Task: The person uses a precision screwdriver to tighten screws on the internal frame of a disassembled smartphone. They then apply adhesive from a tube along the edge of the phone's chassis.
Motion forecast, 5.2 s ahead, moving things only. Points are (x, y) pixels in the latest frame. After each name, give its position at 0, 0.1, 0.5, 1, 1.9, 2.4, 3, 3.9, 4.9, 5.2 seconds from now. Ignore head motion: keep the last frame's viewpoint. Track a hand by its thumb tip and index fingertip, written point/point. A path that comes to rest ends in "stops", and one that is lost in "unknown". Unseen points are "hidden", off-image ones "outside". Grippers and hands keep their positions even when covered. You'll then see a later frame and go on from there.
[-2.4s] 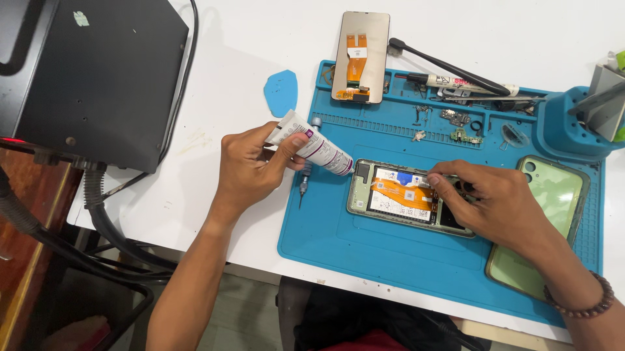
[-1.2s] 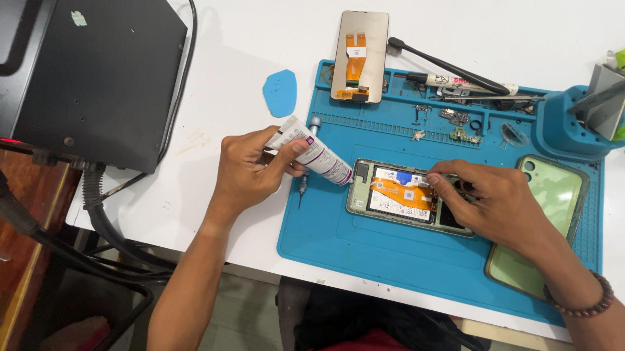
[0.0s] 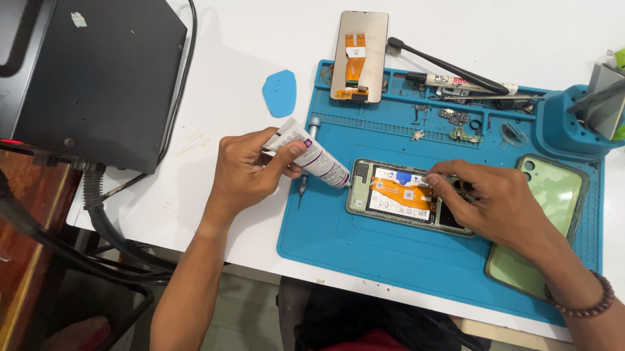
white and purple adhesive tube: (311, 155) (312, 152) (313, 156) (312, 160) (312, 165) (312, 167) (314, 172) (321, 177) (332, 180) (336, 182)
left hand: (302, 148)/(303, 148) (302, 146)/(302, 146) (303, 147)/(304, 147) (304, 150)/(304, 153) (306, 155)/(306, 156) (304, 157)/(304, 160) (308, 160)/(309, 160) (314, 167)/(314, 165) (325, 171)/(327, 164) (329, 173)/(331, 165)

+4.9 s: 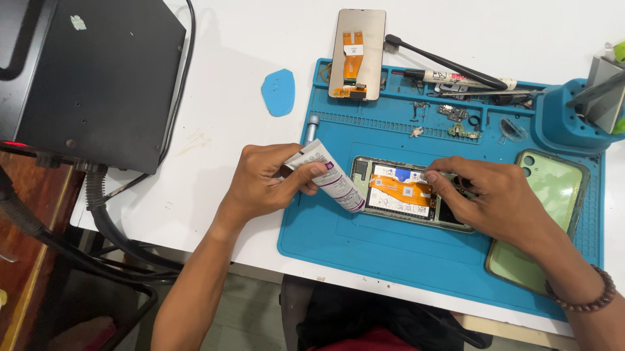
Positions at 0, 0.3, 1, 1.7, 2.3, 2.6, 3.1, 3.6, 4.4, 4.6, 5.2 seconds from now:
white and purple adhesive tube: (329, 177) (333, 178) (340, 181) (348, 182) (354, 184) (357, 184) (362, 187) (368, 187) (375, 189) stops
left hand: (322, 168)/(324, 162) (326, 170)/(328, 163) (334, 173)/(333, 168) (341, 176)/(342, 170) (348, 178)/(348, 174) (351, 178)/(349, 174) (356, 179)/(353, 176) (362, 182)/(361, 176) (369, 183)/(368, 177) stops
right hand: (432, 181)/(431, 170) (432, 181)/(430, 171) (431, 182)/(430, 172) (430, 181)/(430, 173) (429, 182)/(429, 174) (429, 182)/(429, 173) (429, 183)/(430, 173) (430, 183)/(429, 173) (431, 193)/(434, 166) (447, 245)/(449, 163) (449, 240)/(451, 172)

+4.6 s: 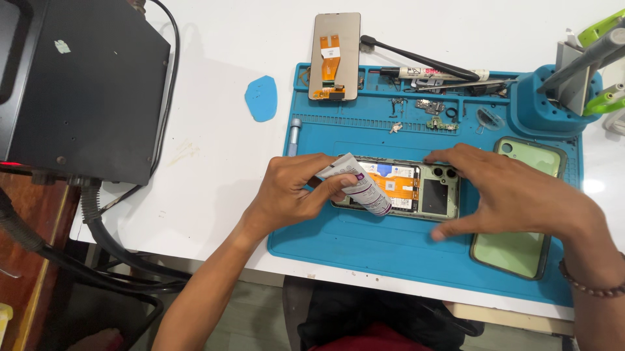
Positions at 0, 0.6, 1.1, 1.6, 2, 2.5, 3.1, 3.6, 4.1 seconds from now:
white and purple adhesive tube: (357, 185) (358, 186) (358, 187) (360, 188) (363, 188) (364, 188) (368, 189) (372, 189) (375, 189)
left hand: (351, 180)/(351, 174) (352, 182)/(351, 174) (351, 183)/(350, 173) (353, 184)/(353, 173) (354, 185)/(354, 172) (357, 185)/(357, 172) (361, 184)/(363, 169) (364, 187)/(364, 172) (367, 189)/(368, 170)
right hand: (436, 237)/(434, 156) (438, 232)/(437, 165) (431, 232)/(431, 163) (430, 232)/(431, 164) (426, 232)/(428, 163) (428, 240)/(429, 161) (447, 157)/(438, 153) stops

